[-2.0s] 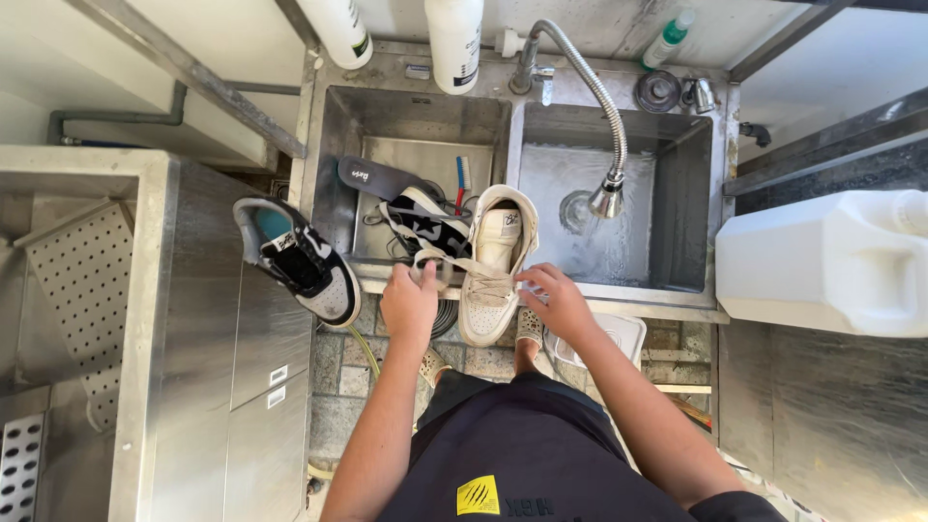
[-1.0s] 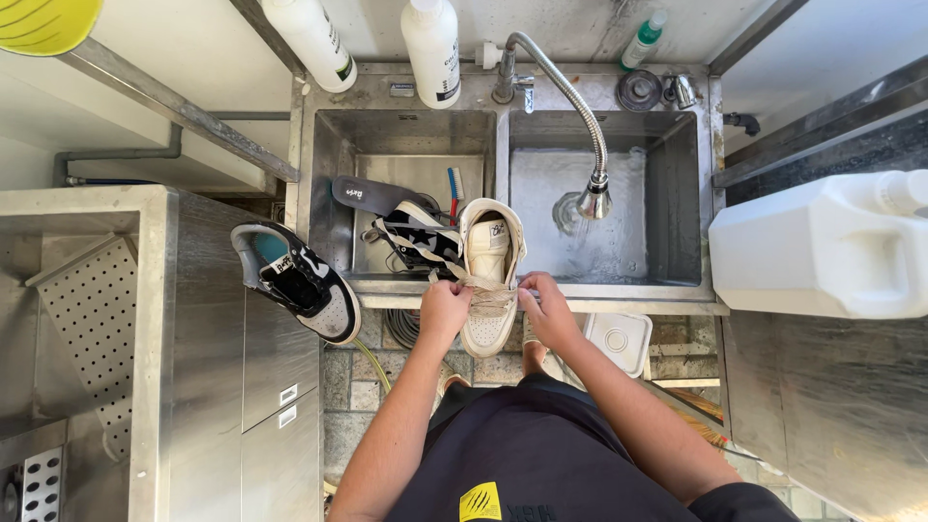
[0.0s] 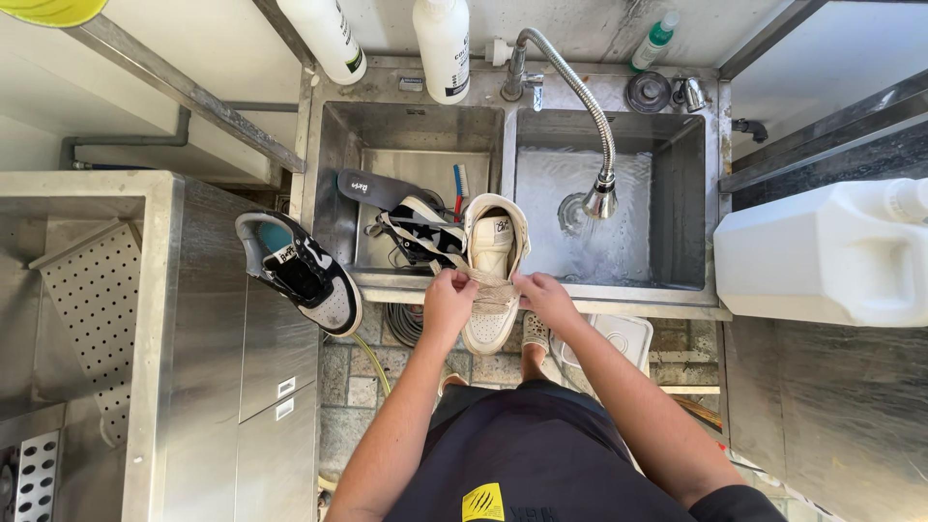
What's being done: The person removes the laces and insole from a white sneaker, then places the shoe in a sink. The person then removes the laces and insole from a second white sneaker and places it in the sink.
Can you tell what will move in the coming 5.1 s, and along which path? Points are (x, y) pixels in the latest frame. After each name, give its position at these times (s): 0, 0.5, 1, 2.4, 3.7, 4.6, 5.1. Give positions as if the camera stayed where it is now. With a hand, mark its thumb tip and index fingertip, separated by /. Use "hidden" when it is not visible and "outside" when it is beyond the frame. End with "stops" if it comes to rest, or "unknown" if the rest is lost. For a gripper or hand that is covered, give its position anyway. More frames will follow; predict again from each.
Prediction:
white sneaker: (493, 273) (497, 269) (486, 257) (493, 250) (489, 267) stops
cream shoelace: (483, 284) (485, 284) (483, 289) (518, 296) (487, 293) (482, 294) (477, 299)
left hand: (474, 280)/(466, 278) (487, 286)/(462, 270) (510, 320)/(452, 274) (518, 320)/(460, 279) (473, 281)/(463, 281) (464, 283)/(448, 279) (467, 291)/(464, 297)
right hand: (520, 280)/(518, 290) (520, 294)/(522, 303) (520, 303)/(527, 307) (598, 332)/(603, 335) (540, 293)/(552, 282) (491, 264)/(523, 257) (488, 264)/(523, 259)

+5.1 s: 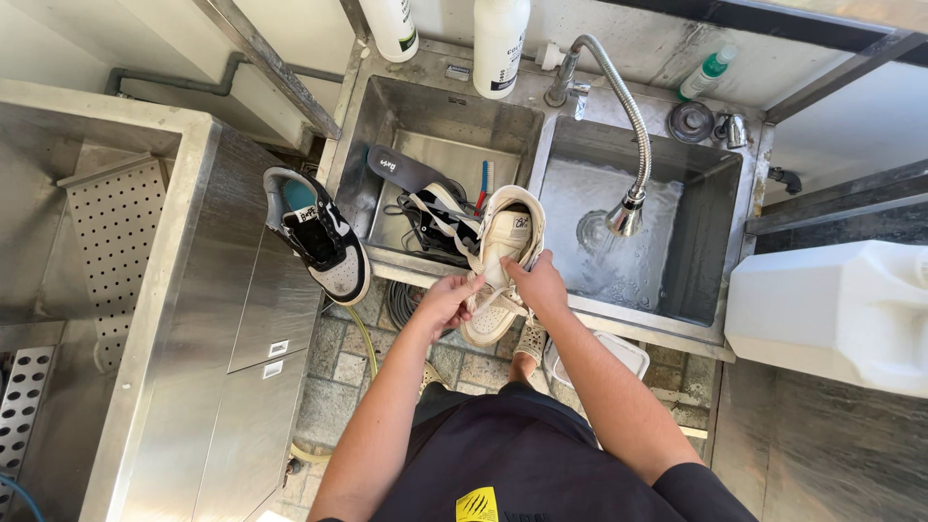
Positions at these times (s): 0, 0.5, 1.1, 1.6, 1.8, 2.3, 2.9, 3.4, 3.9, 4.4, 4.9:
cream shoelace: (486, 293) (461, 267) (487, 280) (488, 281) (473, 280) (439, 185) (498, 276) (475, 247) (461, 254) (475, 276) (467, 284)
left hand: (477, 283)/(473, 288) (420, 270)/(428, 261) (457, 255)/(457, 249) (475, 277)/(467, 267) (443, 259)/(442, 246) (397, 214)/(390, 203) (489, 275)/(474, 280) (480, 284)/(477, 287) (480, 284)/(472, 284) (470, 295)/(476, 299) (441, 281)/(456, 288)
right hand: (504, 261)/(539, 264) (506, 262)/(543, 263) (505, 261)/(543, 260) (506, 263)/(546, 260) (508, 262)/(548, 258) (511, 259)/(550, 256) (520, 286)/(527, 279) (496, 259)/(519, 236) (479, 267)/(487, 236) (499, 302)/(501, 273) (500, 303)/(503, 277)

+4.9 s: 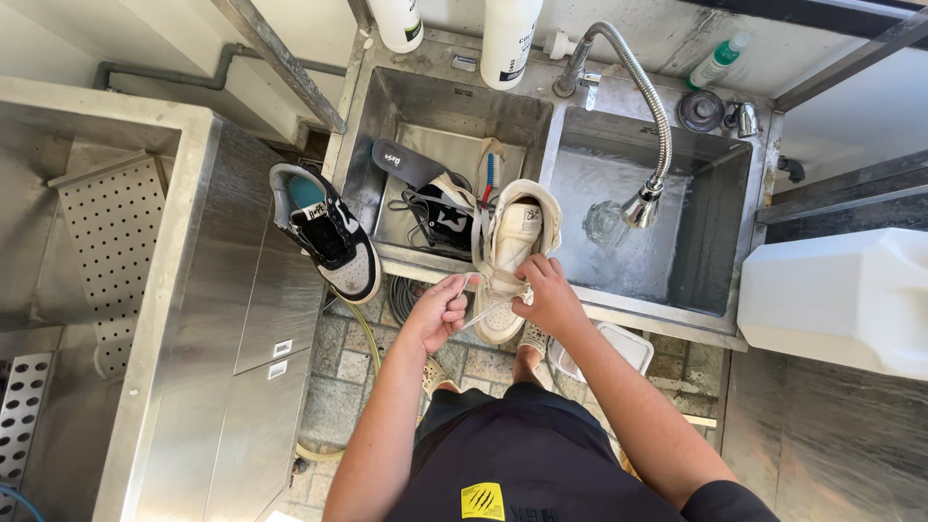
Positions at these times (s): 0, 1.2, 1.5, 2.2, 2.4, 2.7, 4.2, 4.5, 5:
cream shoelace: (484, 283) (497, 276) (486, 277) (403, 216) (363, 223) (470, 230) (485, 263) (492, 265) (508, 278)
left hand: (457, 280)/(473, 287) (473, 270)/(485, 257) (470, 282)/(469, 272) (281, 234)/(281, 239) (268, 207)/(268, 209) (469, 266)/(467, 254) (537, 331)/(533, 331) (535, 316)/(511, 315) (524, 413)/(513, 414)
right hand: (517, 302)/(521, 275) (518, 300)/(520, 274) (517, 301)/(521, 273) (518, 297)/(521, 272) (519, 298)/(521, 270) (535, 294)/(534, 275) (537, 289)/(533, 265) stops

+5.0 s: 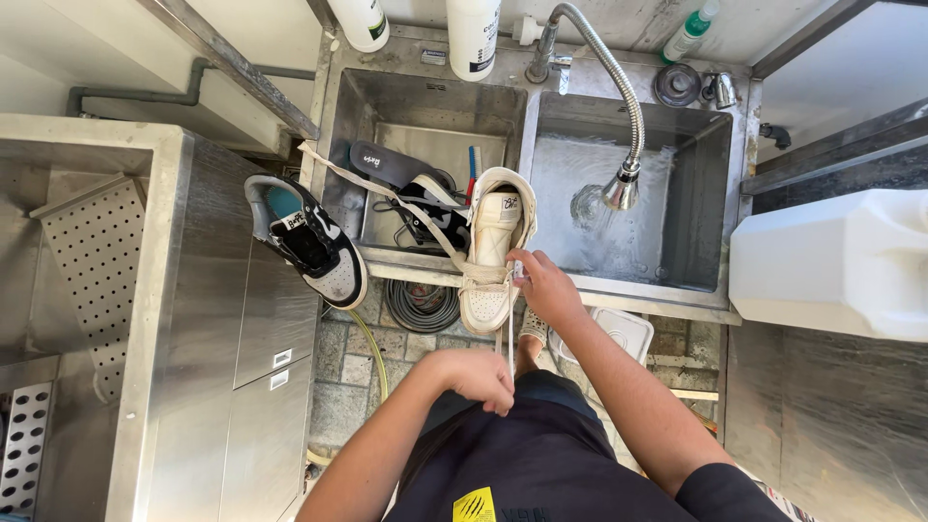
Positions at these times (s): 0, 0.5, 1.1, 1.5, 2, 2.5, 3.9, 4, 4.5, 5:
white sneaker: (494, 249) (495, 245) (491, 249) (492, 255) (491, 245) (507, 246) (473, 250) (476, 244) (481, 225) (497, 255)
cream shoelace: (481, 276) (462, 266) (460, 270) (497, 330) (329, 129) (461, 249) (458, 285) (464, 281) (446, 292) (448, 262)
left hand: (507, 410)/(497, 413) (523, 295)/(511, 300) (514, 294)/(503, 303) (489, 435)/(482, 440) (155, 122)/(167, 119) (479, 267)/(470, 274) (465, 291)/(463, 292) (464, 286)/(462, 288) (438, 326)/(406, 327) (475, 304)/(471, 315)
right hand: (518, 279)/(510, 257) (518, 284)/(509, 260) (514, 287)/(505, 264) (511, 285)/(505, 262) (495, 288)/(495, 272) (507, 287)/(504, 277) (510, 267)/(473, 277) (513, 264)/(472, 270) (520, 246)/(491, 250) (531, 275)/(524, 264)

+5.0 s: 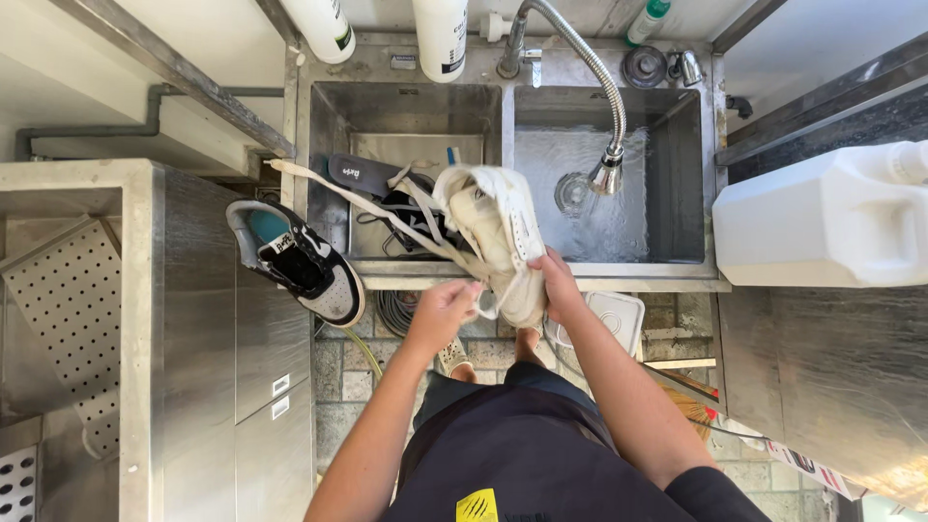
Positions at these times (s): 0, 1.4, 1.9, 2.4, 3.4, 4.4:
white sneaker: (497, 244) (519, 230) (513, 239) (513, 237) (518, 236) (550, 251)
cream shoelace: (452, 254) (473, 252) (469, 257) (460, 282) (455, 226) (386, 255)
left hand: (485, 291)/(482, 303) (539, 294)/(513, 286) (534, 394)/(528, 400) outside/(485, 509) (471, 287)/(470, 299) (248, 205)/(252, 216)
right hand: (534, 258)/(525, 249) (526, 259)/(540, 253) (530, 258)/(538, 257) (526, 257)/(535, 269) (509, 250)/(549, 224) (577, 245)/(578, 238)

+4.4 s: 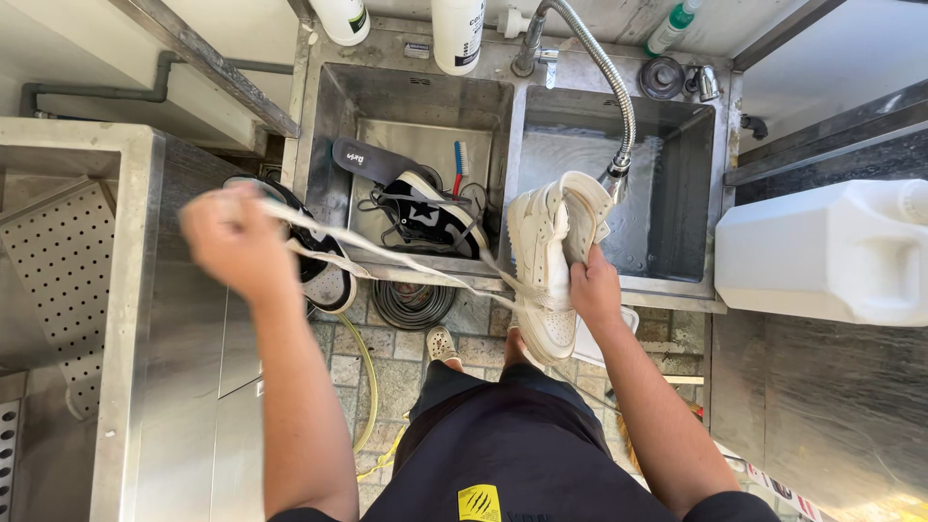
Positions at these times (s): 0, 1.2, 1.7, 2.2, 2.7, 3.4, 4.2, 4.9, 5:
white sneaker: (552, 265) (524, 259) (504, 255) (499, 251) (507, 253) stops
cream shoelace: (389, 258) (340, 137) (390, 161) (412, 129) stops
beige insole: hidden hidden hidden hidden (512, 212) (512, 212) (523, 210) (529, 253) (515, 232)
left hand: (254, 194)/(258, 205) (313, 123)/(302, 146) (381, 128)/(365, 141) (457, 195)/(443, 175) (488, 251)/(496, 241) (519, 245)/(509, 257) (523, 233)/(513, 227) (508, 258)/(517, 238) (502, 240)/(505, 222)
right hand: (580, 262)/(582, 255) (544, 263)/(549, 256) (513, 270)/(540, 241) (515, 279)/(535, 253) (530, 275)/(531, 252) (535, 206)/(546, 190) (542, 197)/(536, 199) (536, 208)/(537, 204) (537, 214)/(535, 198)

